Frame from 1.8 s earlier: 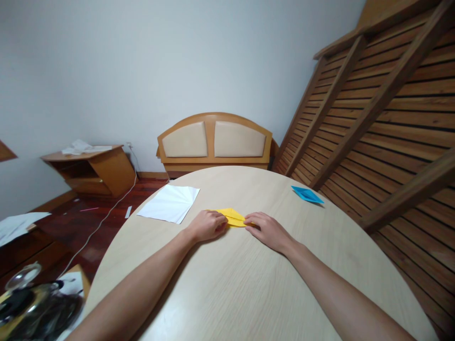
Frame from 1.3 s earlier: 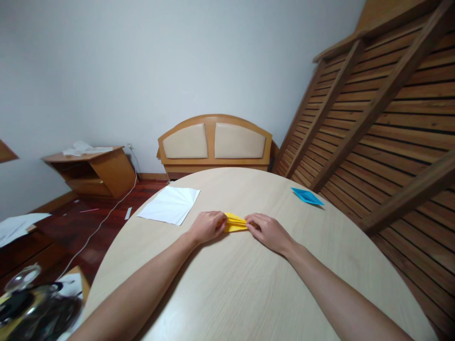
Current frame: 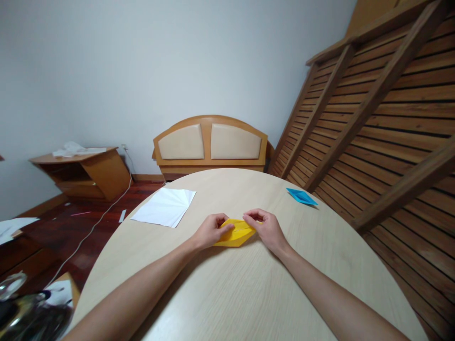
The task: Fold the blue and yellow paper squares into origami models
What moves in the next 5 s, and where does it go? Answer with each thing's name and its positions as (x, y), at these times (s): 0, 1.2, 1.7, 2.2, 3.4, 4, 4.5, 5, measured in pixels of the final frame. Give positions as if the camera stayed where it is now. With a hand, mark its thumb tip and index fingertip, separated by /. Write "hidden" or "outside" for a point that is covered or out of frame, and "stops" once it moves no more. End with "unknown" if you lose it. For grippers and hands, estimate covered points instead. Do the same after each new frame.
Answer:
yellow origami paper: (235, 233) (231, 238) (223, 250) (222, 251) (222, 258) stops
left hand: (236, 225)/(231, 229) (237, 224)/(236, 230) (241, 229)/(238, 230) (242, 231)/(242, 237) stops
right hand: (243, 216)/(244, 216) (246, 222)/(244, 217) (241, 228)/(238, 223) (241, 231)/(239, 226) (240, 227)/(242, 230) (240, 226)/(240, 230) stops

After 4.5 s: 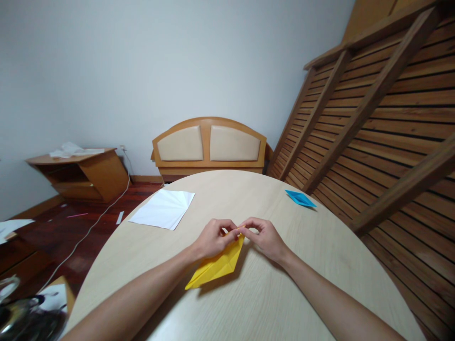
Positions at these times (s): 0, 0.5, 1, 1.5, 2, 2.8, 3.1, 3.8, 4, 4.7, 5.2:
yellow origami paper: (220, 262) (219, 263) (219, 265) (218, 266) (219, 268) (220, 268) (220, 268) (228, 256) (234, 246) (235, 239) (236, 239)
left hand: (243, 231)/(240, 238) (242, 229)/(240, 237) (237, 231)/(238, 238) (239, 233)/(239, 240) (240, 233)/(239, 242) (241, 233)/(241, 241) (241, 233)/(241, 241) (240, 228)/(239, 235) (237, 225)/(236, 232) (239, 238)/(243, 230) (246, 251)/(241, 232)
right hand: (238, 228)/(238, 230) (238, 228)/(237, 230) (240, 230)/(240, 231) (243, 233)/(244, 234) (243, 231)/(246, 235) (243, 230)/(243, 232) (243, 228)/(243, 231) (245, 220)/(246, 225) (253, 214)/(253, 218) (250, 224)/(250, 228) (255, 225)/(256, 228)

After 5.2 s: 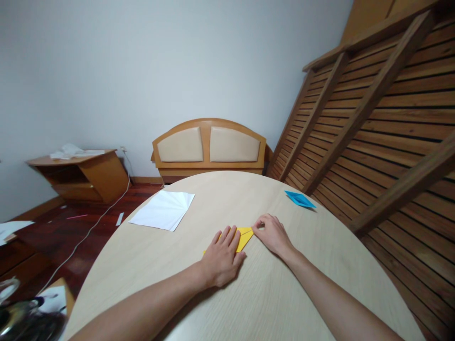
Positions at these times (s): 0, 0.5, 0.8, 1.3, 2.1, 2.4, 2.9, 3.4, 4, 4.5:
yellow origami paper: (236, 240) (237, 239) (238, 234) (236, 231) (235, 229) (237, 228) (236, 228) (238, 231) stops
left hand: (246, 252)/(240, 232) (241, 248)/(241, 229) (239, 245)/(240, 229) (232, 240)/(239, 227) (229, 231)/(233, 227) (233, 236)/(232, 234) (234, 235)/(233, 235) (234, 233)/(235, 235) (230, 234)/(237, 235) (230, 242)/(240, 242)
right hand: (255, 225)/(256, 228) (238, 243)/(236, 226) (245, 241)/(246, 224) (267, 240)/(268, 221) (243, 242)/(239, 231) (242, 237)/(241, 231) (239, 237)/(240, 238) (242, 232)/(235, 231) (244, 235)/(235, 235) (245, 236)/(239, 219)

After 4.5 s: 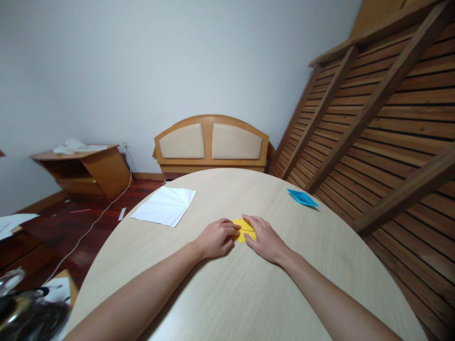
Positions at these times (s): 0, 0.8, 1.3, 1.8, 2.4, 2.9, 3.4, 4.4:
left hand: (232, 240)/(242, 240) (234, 239)/(241, 237) (235, 238)/(241, 237) (236, 239)/(241, 237) (237, 239)/(241, 236) (235, 235)/(240, 236) (230, 230)/(237, 230) (235, 234)/(236, 230)
right hand: (246, 235)/(241, 217) (246, 235)/(237, 227) (249, 238)/(241, 238) (256, 241)/(254, 239) (254, 238)/(248, 239) (257, 238)/(248, 239) (254, 238)/(242, 232) (251, 234)/(242, 232)

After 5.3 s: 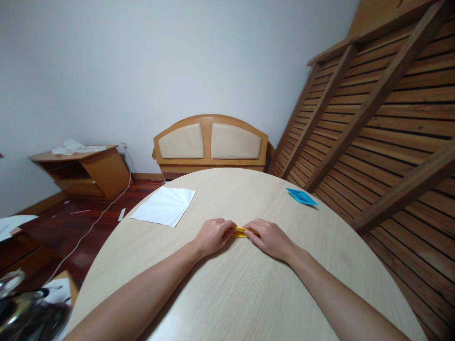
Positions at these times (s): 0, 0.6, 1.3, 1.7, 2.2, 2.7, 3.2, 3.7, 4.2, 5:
left hand: (233, 230)/(234, 231) (233, 230)/(235, 229) (235, 229)/(239, 226) (238, 240)/(246, 238) (239, 245)/(244, 234) (238, 234)/(239, 235) (231, 234)/(240, 233) (236, 237)/(241, 237) (237, 236)/(241, 239) (236, 233)/(236, 235)
right hand: (246, 231)/(240, 231) (244, 238)/(237, 224) (245, 231)/(239, 227) (246, 229)/(245, 230) (247, 234)/(242, 235) (244, 238)/(243, 240) (246, 233)/(240, 233) (245, 237)/(239, 236) (245, 238)/(240, 235) (245, 232)/(240, 232)

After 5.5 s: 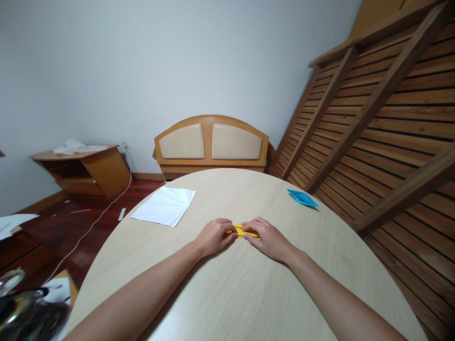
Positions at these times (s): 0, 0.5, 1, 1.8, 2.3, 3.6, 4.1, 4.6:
yellow origami paper: (240, 230) (240, 231) (240, 232) (240, 232) (240, 230) (238, 230) (235, 236) (235, 240)
left hand: (236, 234)/(236, 238) (236, 234)/(236, 236) (236, 234)/(237, 236) (235, 233)/(236, 235) (231, 233)/(232, 233) (232, 229)/(236, 228) stops

